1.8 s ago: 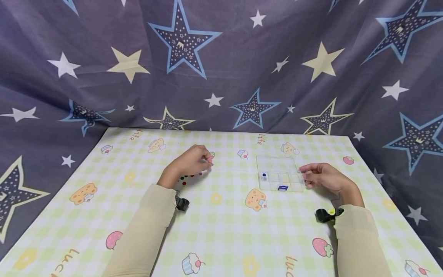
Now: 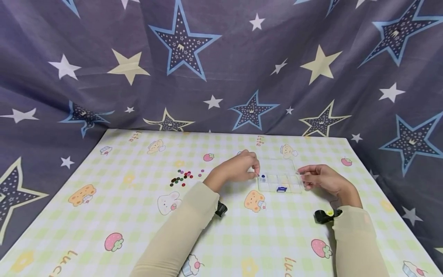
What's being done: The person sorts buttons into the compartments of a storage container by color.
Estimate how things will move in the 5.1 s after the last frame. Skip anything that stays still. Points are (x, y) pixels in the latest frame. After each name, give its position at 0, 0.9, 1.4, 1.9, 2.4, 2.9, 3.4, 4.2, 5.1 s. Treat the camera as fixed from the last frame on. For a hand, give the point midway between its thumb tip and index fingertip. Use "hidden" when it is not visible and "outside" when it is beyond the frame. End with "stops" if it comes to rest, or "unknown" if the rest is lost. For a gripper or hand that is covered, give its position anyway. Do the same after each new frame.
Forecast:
bright pink button: (258, 176) (262, 185) stops
pale purple button: (202, 171) (202, 171) (202, 171) (202, 171) (202, 171) (202, 171) (203, 171) (206, 171) (229, 169)
left hand: (250, 175) (252, 179) (225, 172) (201, 167) (197, 171) (197, 171) (197, 171) (201, 169) (222, 168)

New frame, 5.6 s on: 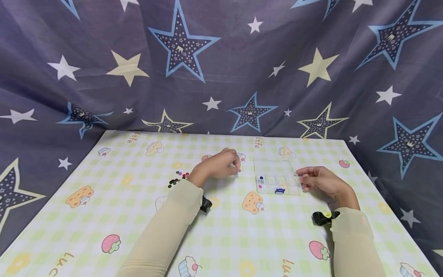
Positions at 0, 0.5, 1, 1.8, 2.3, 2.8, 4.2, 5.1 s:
pale purple button: (239, 171) (253, 176) (261, 182) stops
left hand: (231, 171) (244, 175) (253, 180) (246, 178) (228, 175) (208, 172) (194, 176) (197, 174)

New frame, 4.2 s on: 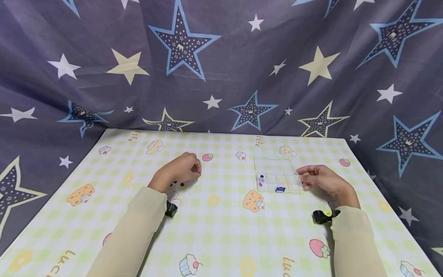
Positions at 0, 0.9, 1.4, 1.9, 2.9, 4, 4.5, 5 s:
light pink button: (199, 175) (203, 173) (220, 169) (233, 170) (259, 175) (266, 182) stops
left hand: (195, 174) (198, 173) (213, 169) (226, 170) (250, 174) (258, 181) (258, 180) (247, 175)

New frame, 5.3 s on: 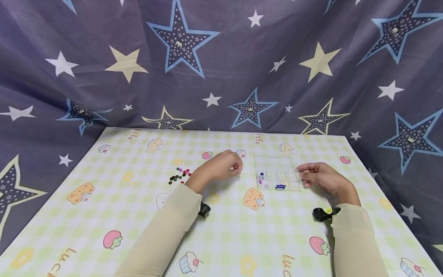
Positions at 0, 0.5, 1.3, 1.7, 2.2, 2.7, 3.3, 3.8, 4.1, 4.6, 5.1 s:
lavender button: (181, 170) (181, 170) (181, 170) (181, 170) (180, 170) (180, 170) (180, 170) (186, 167) (194, 167) (209, 166) (225, 167)
left hand: (233, 171) (205, 166) (179, 164) (175, 166) (175, 169) (175, 170) (174, 169) (180, 166) (188, 166) (203, 166) (218, 166)

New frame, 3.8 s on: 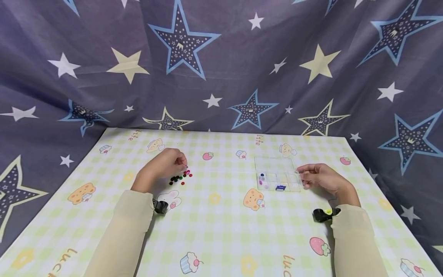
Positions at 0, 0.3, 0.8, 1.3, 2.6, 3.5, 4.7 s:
lavender button: (187, 168) (195, 168) (209, 167) (225, 168) (258, 178) (261, 180) (261, 180)
left hand: (181, 167) (189, 167) (204, 167) (219, 167) (249, 176) (253, 178) (203, 168)

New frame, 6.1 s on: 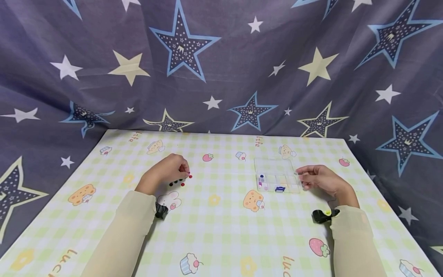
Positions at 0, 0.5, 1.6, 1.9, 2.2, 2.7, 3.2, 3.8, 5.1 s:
magenta button: (188, 173) (189, 174) (193, 170) (202, 165) (211, 164) (230, 163) (248, 168) (258, 175) (264, 183)
left hand: (184, 175) (183, 175) (188, 167) (196, 165) (205, 164) (223, 164) (240, 169) (251, 173) (249, 175)

